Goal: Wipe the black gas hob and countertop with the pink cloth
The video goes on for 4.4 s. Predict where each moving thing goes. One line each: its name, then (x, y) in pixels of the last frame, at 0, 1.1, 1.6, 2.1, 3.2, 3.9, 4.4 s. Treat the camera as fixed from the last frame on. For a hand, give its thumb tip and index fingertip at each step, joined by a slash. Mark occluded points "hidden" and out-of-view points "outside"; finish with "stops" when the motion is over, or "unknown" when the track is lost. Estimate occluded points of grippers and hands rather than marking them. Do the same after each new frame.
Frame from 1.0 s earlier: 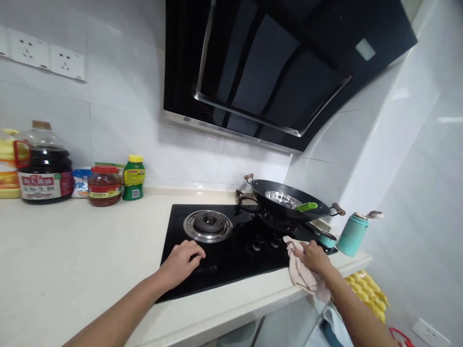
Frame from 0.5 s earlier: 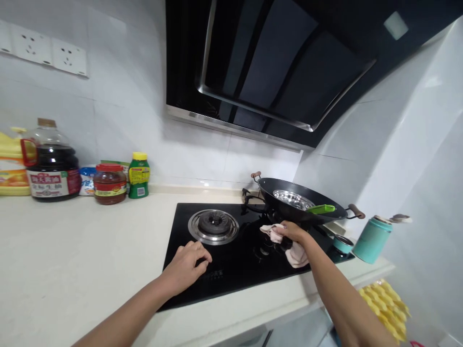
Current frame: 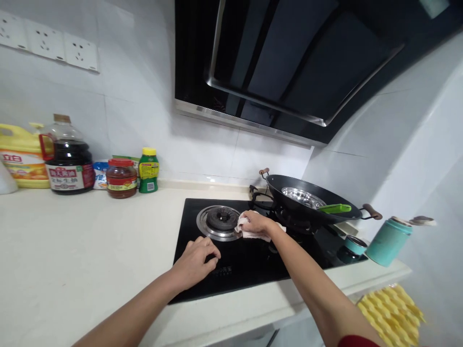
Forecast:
pink cloth: (255, 228) (262, 269) (332, 270) (321, 279) outside (257, 280) (266, 284)
left hand: (215, 259)/(219, 262) (147, 301)/(151, 295) unknown
right hand: (242, 230)/(241, 222) (255, 294)/(250, 265) (323, 258)/(324, 246) (307, 266)/(312, 255) outside/(153, 313) (284, 258)/(278, 250) (293, 262)/(289, 257)

